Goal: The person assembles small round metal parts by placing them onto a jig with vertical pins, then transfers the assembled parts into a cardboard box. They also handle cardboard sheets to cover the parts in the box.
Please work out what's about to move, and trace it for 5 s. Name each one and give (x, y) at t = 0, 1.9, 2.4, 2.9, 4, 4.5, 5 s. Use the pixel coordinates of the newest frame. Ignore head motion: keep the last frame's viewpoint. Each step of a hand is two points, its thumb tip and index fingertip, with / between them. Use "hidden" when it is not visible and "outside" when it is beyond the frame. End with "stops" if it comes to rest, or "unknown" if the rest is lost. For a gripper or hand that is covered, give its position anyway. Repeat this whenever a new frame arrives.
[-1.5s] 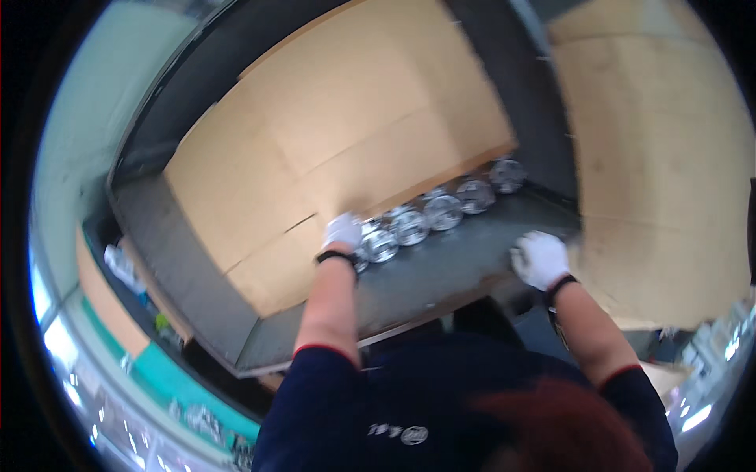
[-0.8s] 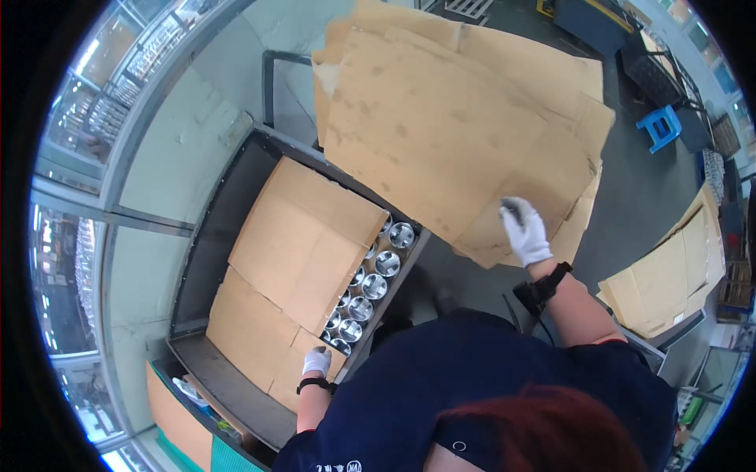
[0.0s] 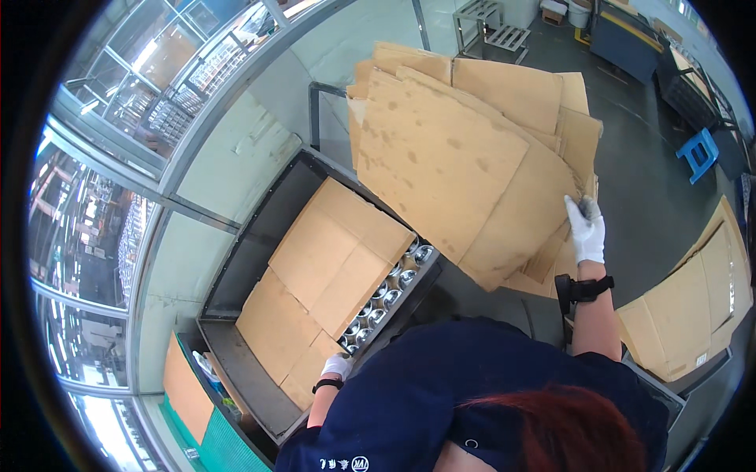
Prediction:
stained cardboard sheet: (455, 175) (345, 255) stops
large plain cardboard sheet: hidden (559, 82) (559, 112) (621, 133) (466, 145) (414, 165) (359, 201)
cardboard sheet with white torn patch: hidden (436, 194) (436, 194) (438, 191) (381, 297) (315, 296) (273, 299)
left hand: (354, 358)/(347, 358) (366, 271)/(355, 258) (398, 276)/(387, 254) (450, 177)/(464, 153) (342, 314)/(347, 305) (297, 343)/(290, 341) (262, 346)/(254, 336)
right hand: (566, 202)/(573, 196) (713, 137)/(725, 113) (676, 128)/(679, 124) (748, 231)/(752, 218) (541, 137)/(541, 133) (425, 158)/(428, 141) (396, 227)/(394, 222)

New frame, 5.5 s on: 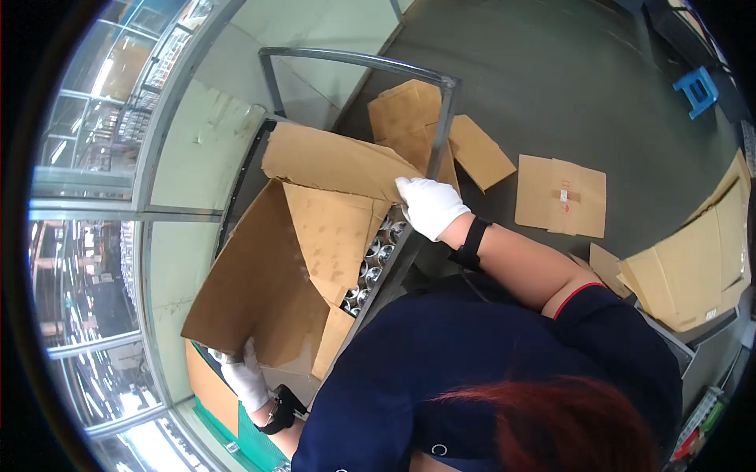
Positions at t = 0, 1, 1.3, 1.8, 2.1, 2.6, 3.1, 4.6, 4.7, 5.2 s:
stained cardboard sheet: (331, 236) (331, 236) (331, 236) (331, 236) (331, 236) (280, 204) (284, 231) (201, 348) (204, 356) (257, 345)
large plain cardboard sheet: (337, 165) (408, 114) stops
cardboard sheet with white torn patch: (257, 283) (217, 301) (313, 252) (376, 245) (380, 247) (382, 253) (382, 253) (369, 260) (366, 261) (361, 255)
left hand: (248, 343)/(236, 331) (211, 337)/(208, 332) (279, 260)/(274, 253) (350, 235)/(334, 228) (352, 232)/(347, 227) (305, 240)/(294, 240) (237, 243)/(235, 245) (176, 317)/(172, 315) (177, 323)/(172, 324) (242, 372)/(251, 377)
right hand: (409, 199)/(411, 194) (390, 248)/(392, 241) (403, 241)/(409, 238) (397, 243)/(397, 240) (398, 244)/(397, 240) (399, 244)/(397, 240) (368, 229)/(365, 223) (363, 265)/(350, 271) (362, 264)/(348, 270) (372, 241)/(373, 237)

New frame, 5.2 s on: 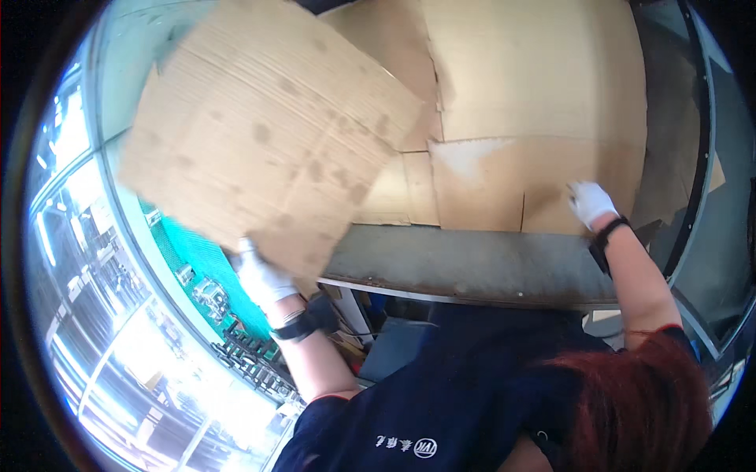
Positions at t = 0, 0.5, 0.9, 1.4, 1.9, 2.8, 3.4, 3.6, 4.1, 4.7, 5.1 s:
stained cardboard sheet: (272, 136) (291, 181) (219, 238) hidden (733, 335) hidden hidden hidden hidden hidden hidden
shiny metal piston: hidden hidden hidden hidden hidden hidden (293, 425) (293, 425) (304, 409) (265, 421) (259, 410)
left hand: (238, 239)/(245, 234) (256, 228)/(252, 222) (203, 311)/(197, 287) outside (662, 389)/(676, 360) outside (331, 415)/(325, 407) (304, 403)/(297, 404) (310, 397)/(310, 398) (283, 407)/(281, 397) (280, 385)/(264, 385)
right hand: (572, 197)/(572, 188) (605, 270)/(610, 254) (601, 292)/(607, 274) (639, 401)/(649, 356) (672, 317)/(675, 300) (516, 348)/(516, 334) (358, 343)/(356, 333) (303, 338)/(300, 331) (257, 362)/(255, 358) (283, 399)/(255, 390) (276, 385)/(255, 386)

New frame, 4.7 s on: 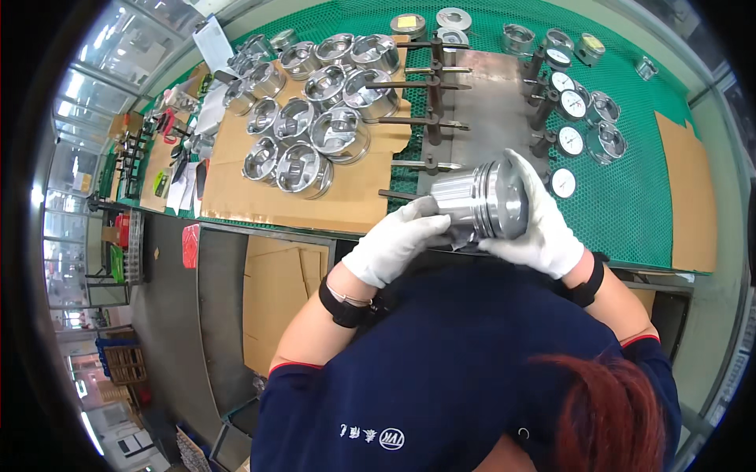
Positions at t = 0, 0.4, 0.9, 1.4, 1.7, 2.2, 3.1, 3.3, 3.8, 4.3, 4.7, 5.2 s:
shiny metal piston: (478, 201) (499, 172) (508, 161) (507, 157) (508, 158) (610, 183) (631, 126) stops
shiny metal piston: (304, 171) (304, 171) (304, 171) (304, 171) (304, 171) (304, 171) (295, 172) (295, 167) (352, 188) (496, 178) (500, 177) (508, 157)
left hand: (447, 226)/(450, 206) (485, 219)/(496, 172) (493, 201)/(496, 165) (490, 195)/(497, 159) (492, 197)/(496, 161) (543, 205)/(551, 158) (318, 180)/(294, 163) (321, 169)/(300, 168) (341, 169)/(344, 174) (461, 212)/(455, 160) (492, 212)/(496, 173) (496, 197)/(501, 159)
right hand: (482, 249)/(512, 153) (495, 218)/(504, 143) (506, 231)/(525, 192) (507, 226)/(523, 191) (505, 227)/(523, 193) (583, 208)/(592, 163) (633, 132)/(627, 140) (643, 144)/(634, 151) (618, 189)/(606, 175) (491, 221)/(511, 141) (510, 230)/(525, 184) (508, 227)/(521, 192)

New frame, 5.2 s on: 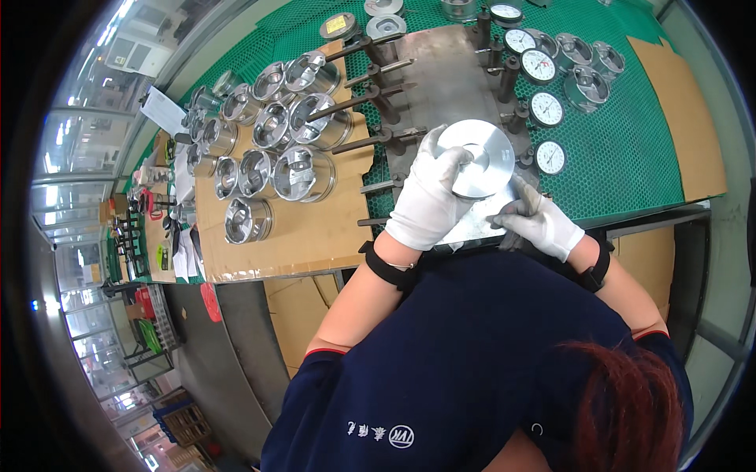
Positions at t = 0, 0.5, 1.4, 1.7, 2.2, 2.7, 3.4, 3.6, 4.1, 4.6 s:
shiny metal piston: (475, 159) (476, 158) (652, 124) (643, 88) (633, 68) stops
shiny metal piston: (304, 173) (304, 173) (304, 173) (294, 184) (290, 206) (384, 210) (475, 181) (476, 165) (475, 160) (475, 157)
left hand: (479, 194)/(470, 154) (481, 191)/(468, 152) (309, 161)/(278, 149) (312, 196)/(283, 183) (313, 191)/(292, 198) (344, 198)/(363, 199) (476, 215)/(462, 153) (481, 203)/(466, 138) (480, 196)/(466, 130) (474, 193)/(464, 129)
right hand: (500, 223)/(506, 174) (499, 219)/(507, 174) (652, 134)/(643, 140) (642, 97)/(636, 99) (639, 90)/(632, 91) (540, 197)/(516, 142) (498, 224)/(501, 159) (500, 227)/(505, 179) (500, 225)/(505, 177) (498, 221)/(506, 174)

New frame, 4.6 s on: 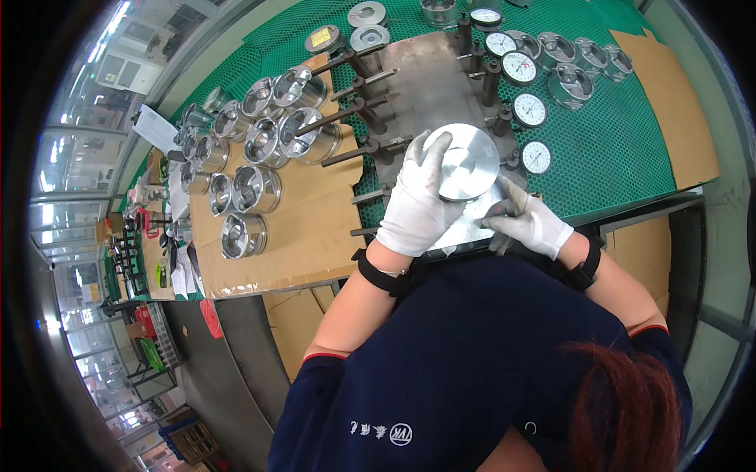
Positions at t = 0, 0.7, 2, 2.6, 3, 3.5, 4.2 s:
shiny metal piston: (461, 163) (635, 129) (542, 84) stops
shiny metal piston: (243, 235) (243, 235) (301, 253) (469, 212) (466, 190) (462, 164) (459, 162)
shiny metal piston: (255, 189) (253, 181) (279, 203) stops
left hand: (463, 198)/(448, 137) (260, 178)/(238, 171) (281, 249)/(273, 218) (434, 232)/(414, 171) (464, 225)/(450, 168) (464, 196)/(448, 138) (464, 195)/(445, 136)
right hand: (487, 225)/(494, 178) (645, 150)/(639, 138) (608, 120)/(597, 114) (481, 261)/(478, 149) (485, 226)/(485, 155) (491, 225)/(494, 176) (489, 225)/(494, 177)

